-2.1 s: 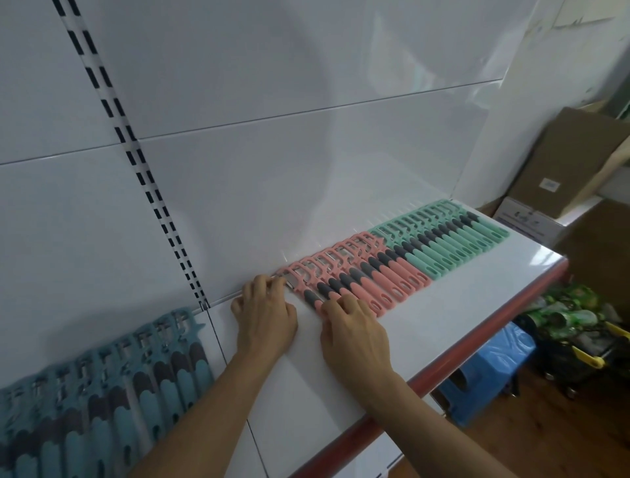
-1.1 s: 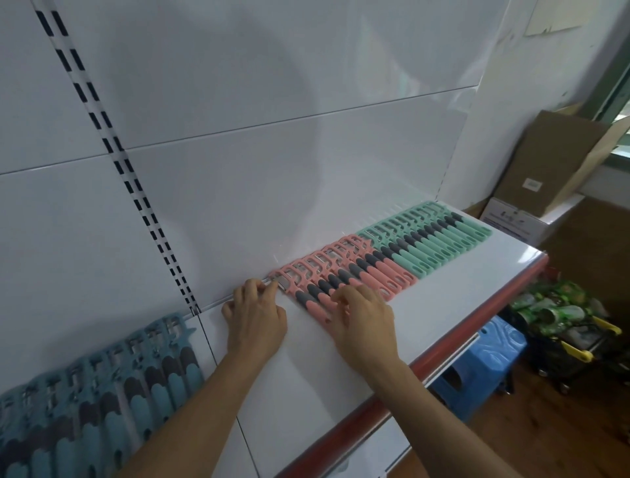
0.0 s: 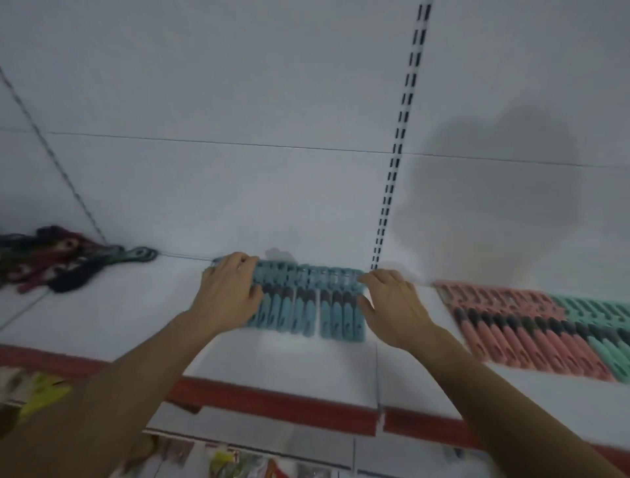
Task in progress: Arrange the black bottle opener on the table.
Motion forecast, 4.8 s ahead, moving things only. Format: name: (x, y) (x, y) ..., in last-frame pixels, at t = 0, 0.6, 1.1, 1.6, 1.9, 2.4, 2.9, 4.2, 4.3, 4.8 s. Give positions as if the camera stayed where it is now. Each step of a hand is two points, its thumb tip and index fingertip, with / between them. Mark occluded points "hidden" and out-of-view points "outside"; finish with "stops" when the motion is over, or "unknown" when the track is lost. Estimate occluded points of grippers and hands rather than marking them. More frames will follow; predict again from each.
stack of black bottle openers: (75, 277) (75, 277) (83, 267) (61, 246) outside outside outside outside outside outside
black bottle opener: hidden (14, 243) (14, 243) (14, 243) (14, 243) (17, 246) outside hidden hidden hidden
pair of black bottle openers: hidden hidden hidden hidden hidden hidden hidden (36, 236) (34, 230) (21, 211)
left hand: (256, 284)/(255, 261) (12, 307)/(12, 283) (85, 273)/(66, 267) (54, 257)/(56, 260) outside outside outside outside outside outside/(11, 225)
right hand: (360, 292)/(360, 277) (105, 293)/(114, 273) (115, 269)/(117, 255) (113, 246)/(104, 238) (43, 226)/(36, 224) (39, 243)/(35, 237) outside (41, 242)/(45, 234) (39, 238)/(40, 234) (19, 220)/(28, 223)

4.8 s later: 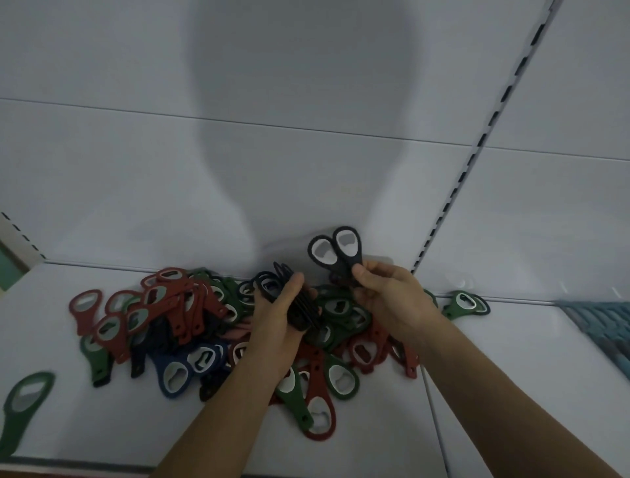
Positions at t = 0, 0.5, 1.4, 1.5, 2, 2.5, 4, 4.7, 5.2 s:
stack of black bottle openers: (286, 294) (227, 276) (201, 303) (196, 309) (41, 333) (67, 315) (119, 283) (193, 254) (316, 255)
black bottle opener: hidden (295, 300) (224, 300) (216, 306) hidden hidden hidden hidden hidden
black bottle opener: hidden hidden hidden hidden hidden (194, 303) (189, 251) (214, 247) (337, 260)
black bottle opener: hidden hidden hidden hidden hidden hidden hidden (267, 288) (376, 263)
left hand: (307, 276)/(290, 270) (254, 273)/(253, 268) (196, 277)/(200, 275) (163, 279)/(194, 279) (66, 316)/(76, 306) (89, 312)/(99, 304) (140, 282)/(146, 267) (218, 253)/(190, 236) (340, 279)/(327, 240)
right hand: (351, 271)/(346, 272) (293, 308)/(305, 294) (237, 300)/(244, 302) (227, 306)/(235, 306) (185, 331)/(155, 325) (218, 301)/(195, 278) (225, 266)/(203, 261) (270, 281)/(252, 270) (378, 252)/(373, 252)

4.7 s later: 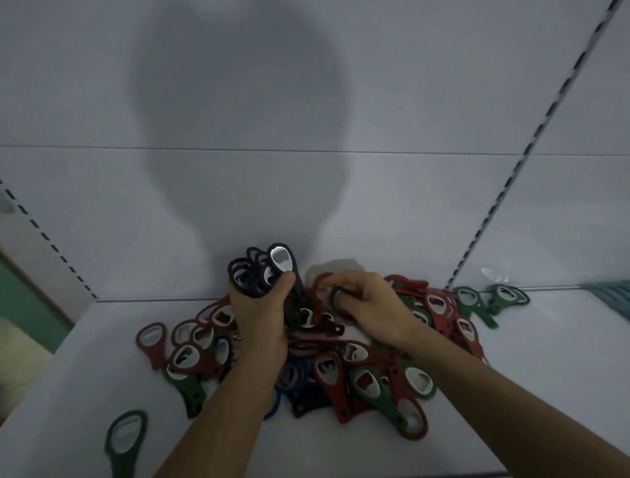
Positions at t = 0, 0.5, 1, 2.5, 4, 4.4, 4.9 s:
stack of black bottle openers: (266, 277) (385, 265) (589, 301) (582, 321) (593, 318) (573, 319) (563, 308)
stack of black bottle openers: hidden hidden hidden (621, 317) (627, 329) outside outside
black bottle opener: (285, 268) (405, 267) hidden hidden hidden hidden hidden
black bottle opener: (339, 302) (452, 266) (619, 309) hidden hidden hidden hidden
left hand: (295, 273)/(255, 260) (415, 285)/(389, 250) (610, 326)/(586, 272) (619, 349)/(578, 303) (614, 303)/(594, 298) (592, 330)/(591, 304) (580, 309)/(586, 297)
right hand: (340, 295)/(322, 286) (452, 256)/(448, 257) (625, 298)/(591, 290) (605, 328)/(604, 299) (604, 329)/(605, 297) (607, 325)/(617, 304) (604, 313)/(625, 295)

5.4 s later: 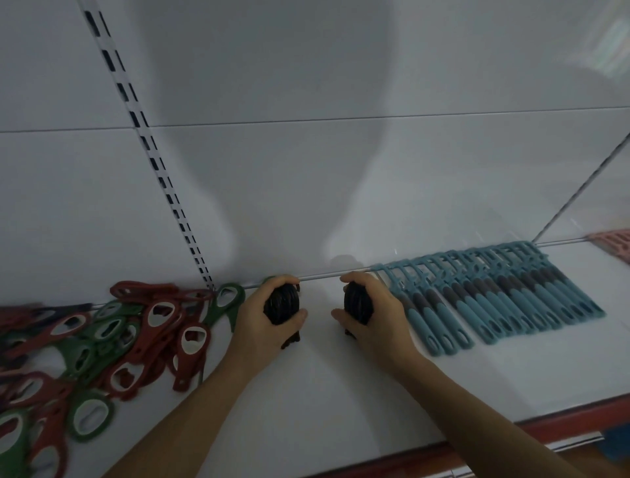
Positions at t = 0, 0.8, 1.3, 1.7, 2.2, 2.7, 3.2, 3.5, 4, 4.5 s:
stack of black bottle openers: (282, 310) (472, 277) (584, 261) (588, 259) (576, 260) (578, 266) (585, 274) (582, 294) (590, 310) (598, 316)
stack of black bottle openers: (357, 306) (569, 294) (622, 271) (615, 270) (611, 269) (616, 270) outside outside outside outside
left hand: (305, 312)/(299, 286) (496, 263)/(495, 241) (607, 243)/(593, 224) (608, 243)/(599, 225) (598, 245)/(588, 228) (602, 251)/(592, 234) (615, 256)/(596, 241) (604, 274)/(603, 258) (626, 293)/(607, 270) (628, 288)/(613, 275)
right hand: (332, 314)/(341, 281) (546, 278)/(526, 263) (593, 265)/(587, 257) (588, 273)/(571, 252) (593, 274)/(579, 255) (591, 273)/(583, 256) (625, 304)/(601, 277) (615, 336)/(598, 308) (616, 347)/(606, 315) (619, 351)/(614, 313)

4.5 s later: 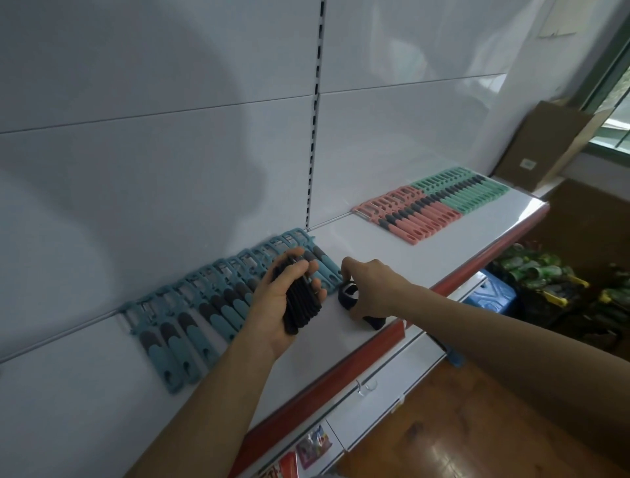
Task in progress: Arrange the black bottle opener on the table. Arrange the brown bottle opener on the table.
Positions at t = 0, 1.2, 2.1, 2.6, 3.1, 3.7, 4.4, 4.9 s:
stack of black bottle openers: (299, 296) (295, 299) (290, 344) (289, 358) (286, 358) (330, 333) (335, 330) (336, 333)
stack of black bottle openers: (361, 306) (330, 329) stops
left hand: (310, 264)/(308, 253) (313, 281)/(275, 240) (192, 322)/(202, 323) (236, 332)/(245, 336) (251, 321)/(261, 325) (292, 353)/(303, 353) (305, 363)/(309, 361) (303, 366)/(307, 365)
right hand: (352, 312)/(348, 278) (282, 331)/(284, 269) (300, 356)/(266, 346) (299, 361)/(265, 355) (305, 362)/(270, 356) (313, 346)/(307, 316) (321, 340)/(311, 306) (316, 320)/(317, 287)

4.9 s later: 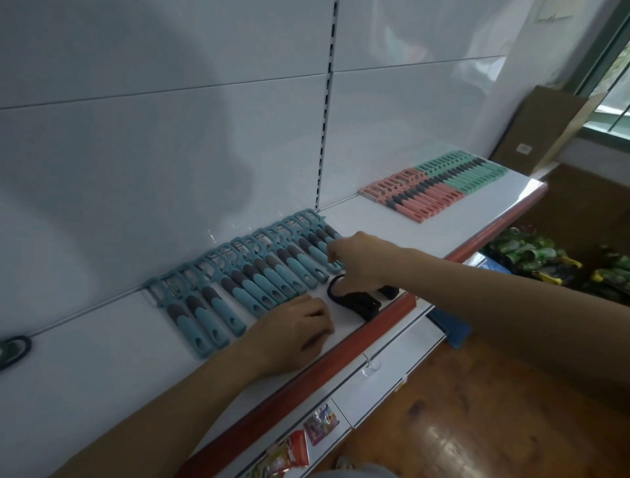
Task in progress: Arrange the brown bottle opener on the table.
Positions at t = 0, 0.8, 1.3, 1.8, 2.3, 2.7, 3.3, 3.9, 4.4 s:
left hand: (325, 331)/(328, 331) outside outside outside outside outside outside outside outside
right hand: (335, 289)/(334, 260) (17, 436)/outside outside outside outside outside outside outside outside

